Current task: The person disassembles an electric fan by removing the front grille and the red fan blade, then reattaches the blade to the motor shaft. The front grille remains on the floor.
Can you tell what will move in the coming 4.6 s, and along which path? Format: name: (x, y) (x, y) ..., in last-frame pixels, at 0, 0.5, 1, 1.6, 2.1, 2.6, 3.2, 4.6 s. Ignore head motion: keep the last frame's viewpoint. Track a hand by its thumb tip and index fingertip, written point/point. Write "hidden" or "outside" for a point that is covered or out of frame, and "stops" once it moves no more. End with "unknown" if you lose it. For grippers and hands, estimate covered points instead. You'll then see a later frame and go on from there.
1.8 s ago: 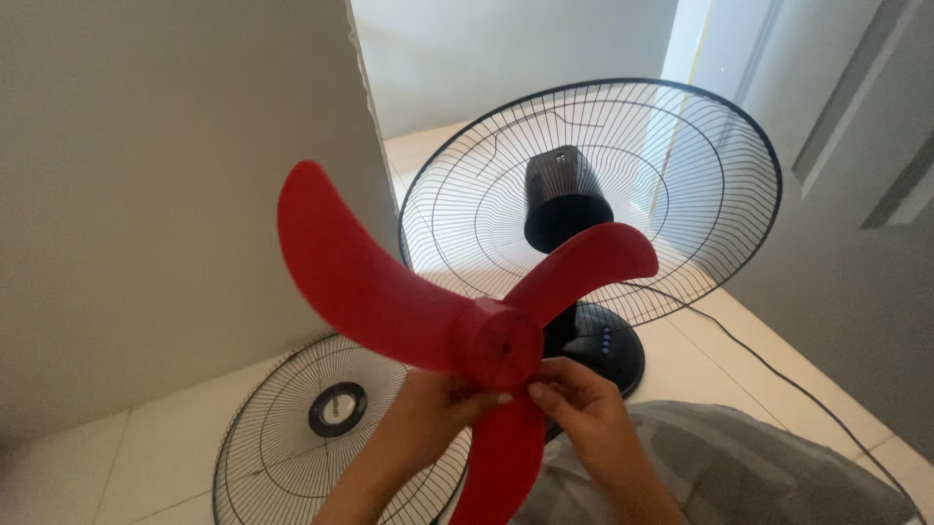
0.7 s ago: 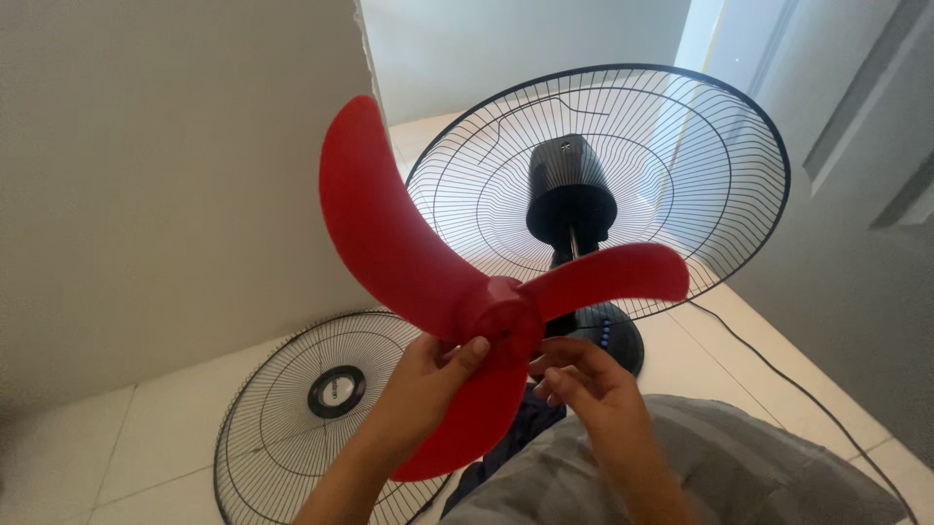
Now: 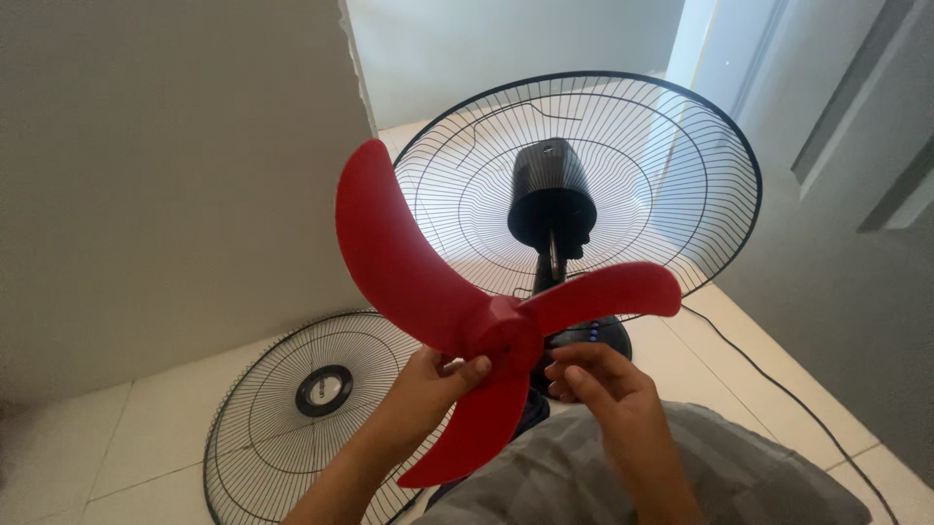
red three-blade fan propeller: (502, 335) (524, 358) (535, 373) (547, 328) (554, 313) (546, 293) (550, 285) (548, 293)
left hand: (487, 355)/(489, 351) (509, 375)/(505, 366) (520, 393)/(522, 364) (531, 352)/(526, 343) (544, 338)/(538, 327) (542, 319)/(539, 299) (545, 307)/(540, 288) (541, 305)/(536, 274)
right hand: (572, 367)/(559, 356) (594, 372)/(591, 354) (612, 341)/(604, 323) (557, 348)/(545, 302) (569, 326)/(561, 292) (565, 308)/(560, 276) (563, 299)/(559, 265) (566, 311)/(563, 277)

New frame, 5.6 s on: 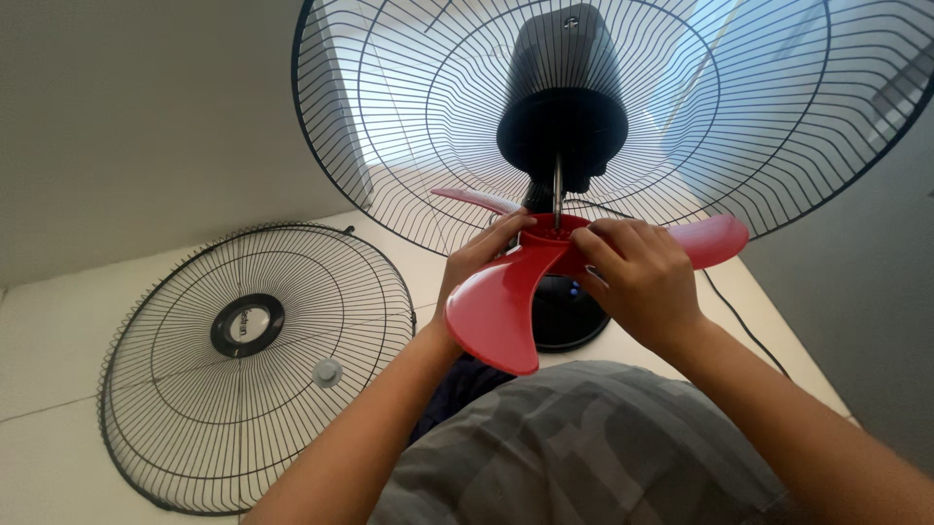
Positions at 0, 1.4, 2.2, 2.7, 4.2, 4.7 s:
red three-blade fan propeller: (553, 245) (549, 220) (547, 217) (544, 218) (543, 220) (555, 243)
left hand: (537, 267)/(532, 214) (531, 247)/(525, 225) (539, 251)/(529, 228) (537, 250)/(529, 225) (536, 250)/(527, 224) (536, 262)/(532, 238)
right hand: (573, 268)/(579, 233) (562, 255)/(551, 198) (554, 254)/(550, 210) (551, 254)/(553, 207) (557, 249)/(543, 211) (527, 216)/(545, 207)

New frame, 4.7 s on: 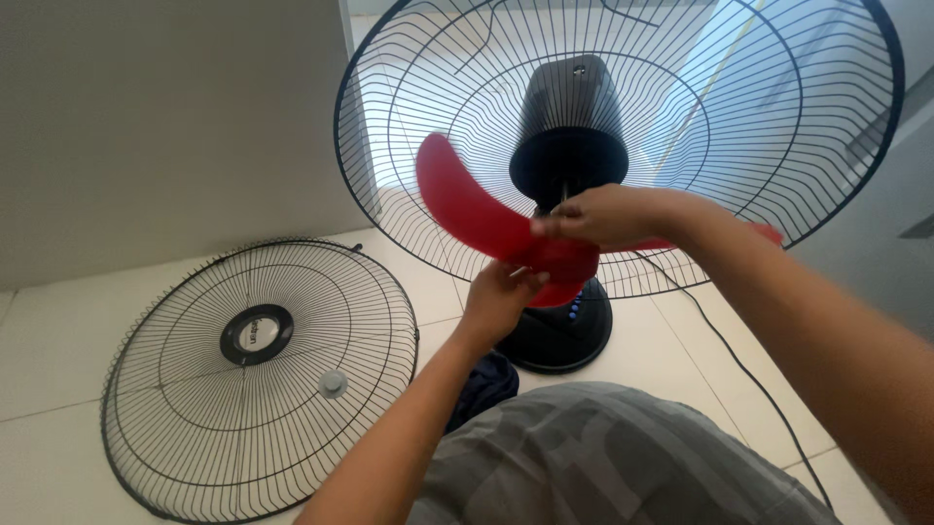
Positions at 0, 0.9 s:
right hand: (537, 232)/(552, 225) (550, 194)/(572, 215)

